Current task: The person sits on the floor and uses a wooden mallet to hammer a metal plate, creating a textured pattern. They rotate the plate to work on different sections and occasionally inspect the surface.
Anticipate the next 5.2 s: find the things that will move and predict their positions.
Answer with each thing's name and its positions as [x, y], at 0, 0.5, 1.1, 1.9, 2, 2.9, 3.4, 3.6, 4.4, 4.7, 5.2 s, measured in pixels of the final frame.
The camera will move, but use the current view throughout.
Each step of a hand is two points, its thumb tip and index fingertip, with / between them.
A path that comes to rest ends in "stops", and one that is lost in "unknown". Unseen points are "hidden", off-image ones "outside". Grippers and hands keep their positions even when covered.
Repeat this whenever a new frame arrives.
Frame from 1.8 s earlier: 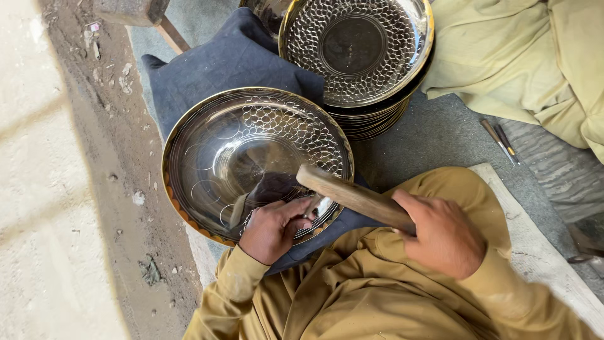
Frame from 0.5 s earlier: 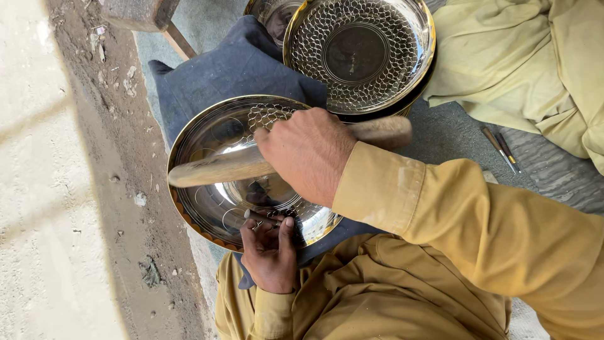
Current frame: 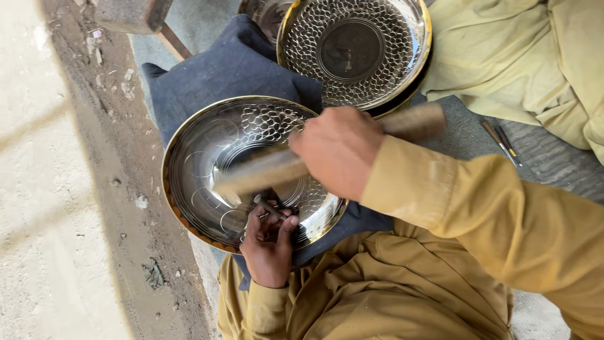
wooden stick mallet: [330, 153] [377, 203] [385, 196] [278, 151] [257, 153] [384, 179] [391, 233] [385, 212] [371, 169] [388, 220] [390, 211]
small metal chisel: [270, 209] [315, 204] [277, 203] [259, 219] [258, 219] [294, 198] [328, 220] [276, 195] [305, 194] [323, 208] [332, 220]
left hand: [293, 220]/[273, 203] [310, 224]/[315, 194] [294, 218]/[276, 192] [284, 218]/[263, 217] [284, 217]/[264, 218] [303, 216]/[294, 192] [313, 230]/[332, 213] [291, 210]/[277, 186] [301, 217]/[304, 186] [319, 225]/[328, 198] [316, 231]/[336, 213]
right hand: [313, 158]/[308, 150] [400, 228]/[386, 188] [382, 217]/[396, 202] [266, 162]/[266, 147] [250, 160]/[245, 141] [385, 185]/[360, 155] [394, 250]/[407, 224] [392, 242]/[405, 218] [407, 204]/[384, 165] [400, 246]/[409, 226] [393, 239]/[405, 223]

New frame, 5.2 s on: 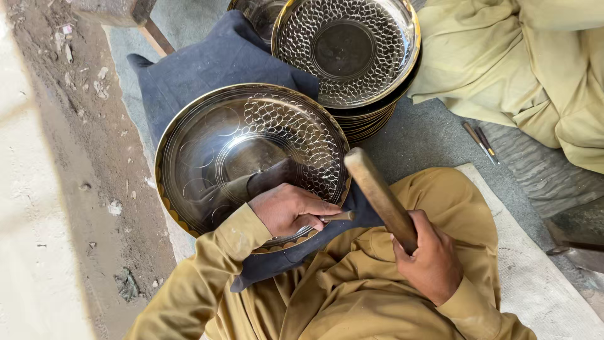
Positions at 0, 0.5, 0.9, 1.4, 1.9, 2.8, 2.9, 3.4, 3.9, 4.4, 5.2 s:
wooden stick mallet: [389, 210] [397, 231] [385, 184] [375, 176] [381, 211] [377, 187] [389, 180] [382, 171] [387, 170] [386, 187] [373, 184]
small metal chisel: [336, 217] [341, 219] [296, 190] [307, 193] [330, 207] [303, 196] [266, 185] [278, 193] [294, 192] [315, 191] [261, 192]
left hand: [320, 228]/[340, 210] [315, 234]/[343, 210] [305, 207]/[297, 180] [306, 211]/[306, 180] [316, 221]/[333, 201] [297, 204]/[306, 183] [278, 197]/[267, 171] [292, 202]/[279, 184] [302, 203]/[296, 185] [312, 205]/[316, 183] [281, 198]/[275, 188]
right hand: [392, 237]/[403, 221] [388, 245]/[394, 227] [391, 213]/[402, 193] [405, 213]/[400, 175] [386, 237]/[396, 220] [401, 218]/[402, 188] [400, 210]/[411, 192] [388, 204]/[402, 179] [401, 179]/[377, 144] [405, 220]/[411, 195] [398, 207]/[394, 170]

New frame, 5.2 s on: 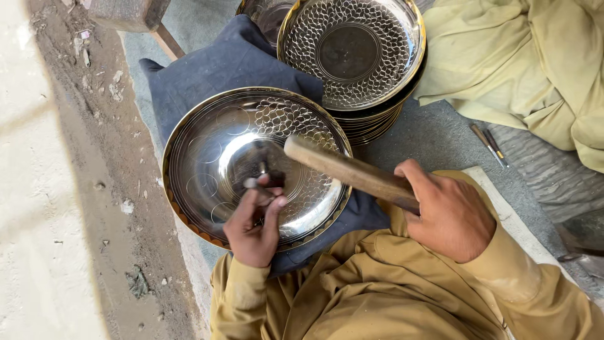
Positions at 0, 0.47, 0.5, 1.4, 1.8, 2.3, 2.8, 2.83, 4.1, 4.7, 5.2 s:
wooden stick mallet: [376, 183] [352, 157] [347, 155] [383, 172] [360, 181] [366, 168] [308, 152] [323, 156] [379, 193] [473, 220] [401, 166]
small metal chisel: [261, 190] [273, 196] [275, 197] [299, 188] [289, 188] [295, 198] [268, 200] [268, 201] [172, 276] [240, 307] [210, 272]
left hand: [281, 196]/[275, 186] [288, 202]/[273, 185] [289, 202]/[273, 185] [294, 200]/[304, 177] [290, 200]/[286, 180] [301, 219]/[292, 188] [291, 213]/[273, 198] [291, 212]/[272, 202] [200, 264]/[179, 263] [259, 294]/[252, 285] [219, 258]/[210, 241]
right hand: [401, 207]/[398, 169] [386, 179]/[366, 135] [384, 178]/[363, 132] [397, 211]/[402, 178] [391, 209]/[387, 177] [395, 193]/[386, 158] [338, 159]/[314, 142] [334, 158]/[313, 143] [369, 195]/[363, 183] [447, 225]/[442, 205] [408, 183]/[410, 163]

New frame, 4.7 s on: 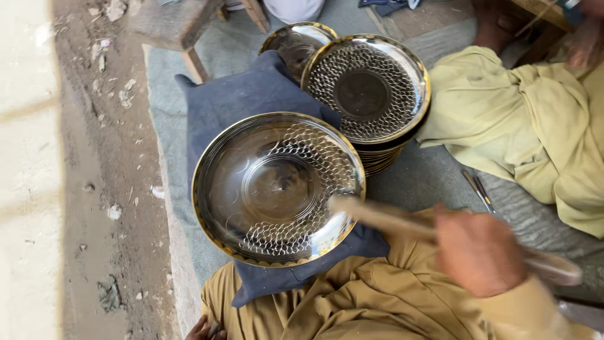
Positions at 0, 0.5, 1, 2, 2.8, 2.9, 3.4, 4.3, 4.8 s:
wooden stick mallet: [453, 238] [397, 187] [405, 199] [360, 179] [354, 174] [352, 174] [353, 175] [342, 160] [362, 229]
small metal chisel: [213, 331] [202, 276] [205, 248] [229, 278] [213, 250] [211, 249] [205, 260] [298, 214] [309, 218]
gold-rimmed partly patterned metal plate: [278, 190] [278, 190] [284, 202] [286, 199] [286, 190] [289, 188] [275, 201] [272, 186] [274, 179]
left hand: [235, 316]/[229, 307] [216, 262]/[206, 245] [222, 241]/[209, 228] [247, 275]/[229, 269] [222, 249]/[200, 240] [225, 247]/[204, 235] [226, 265]/[205, 254] [299, 231]/[304, 204] [295, 231]/[310, 210]
right hand: [433, 241]/[428, 225] [402, 202]/[405, 185] [417, 232]/[426, 207] [358, 218]/[359, 195] [355, 209]/[360, 184] [353, 205]/[358, 178] [354, 205]/[359, 182] [346, 192]/[356, 164] [379, 254]/[384, 222]

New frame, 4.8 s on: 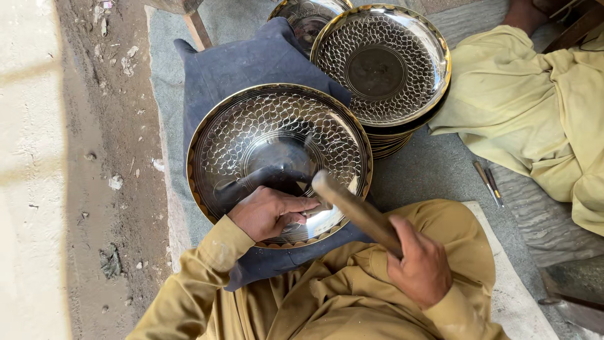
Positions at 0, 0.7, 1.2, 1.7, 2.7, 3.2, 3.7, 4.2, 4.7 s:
wooden stick mallet: [370, 222] [330, 162] [369, 211] [367, 136] [374, 191] [349, 174] [344, 161] [351, 147] [392, 184]
small metal chisel: [315, 207] [264, 206] [305, 201] [285, 184] [318, 185] [284, 189] [260, 201] [270, 199] [297, 188]
left hand: [299, 219]/[317, 199] [284, 213]/[270, 209] [301, 210]/[305, 191] [291, 206]/[292, 179] [304, 200]/[320, 179] [289, 198]/[285, 180] [284, 198]/[270, 196] [288, 197]/[272, 193] [300, 198]/[297, 183]
right hand: [386, 250]/[395, 217] [346, 166]/[335, 153] [390, 238]/[391, 206] [358, 174]/[373, 152] [394, 223]/[399, 193] [382, 198]/[367, 160] [334, 162]/[329, 149] [325, 159]/[328, 145] [401, 202]/[385, 167]

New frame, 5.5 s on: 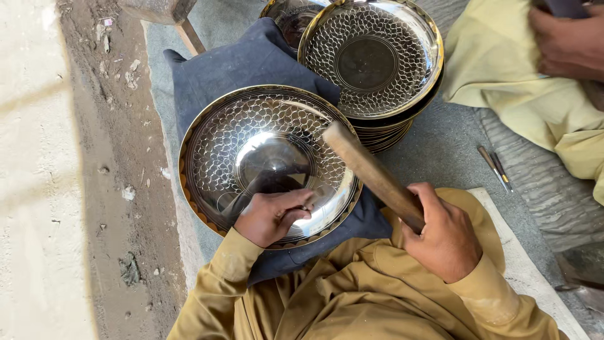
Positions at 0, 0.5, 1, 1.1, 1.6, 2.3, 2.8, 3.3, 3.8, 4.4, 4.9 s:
wooden stick mallet: [385, 187] [365, 190] [341, 164] [340, 151] [276, 155] [368, 164] [371, 175] [375, 220] [378, 211] [365, 197] [307, 172]
small metal chisel: [311, 200] [305, 197] [265, 208] [265, 205] [263, 206] [282, 197] [297, 192] [333, 209] [326, 200] [302, 192] [260, 202]
left hand: [305, 214]/[311, 187] [303, 213]/[302, 189] [289, 210]/[273, 210] [288, 208]/[272, 209] [288, 204]/[270, 203] [298, 204]/[284, 193] [305, 205]/[301, 180] [319, 220]/[338, 202] [310, 215]/[332, 194] [295, 206]/[303, 183] [281, 207]/[268, 199]
right hand: [404, 220]/[410, 190] [391, 217]/[386, 181] [323, 164]/[319, 156] [323, 160]/[319, 148] [282, 149]/[283, 131] [353, 158]/[346, 144] [396, 193]/[380, 155] [378, 238]/[392, 233] [384, 236]/[394, 220] [395, 223]/[394, 198] [331, 175]/[320, 161]

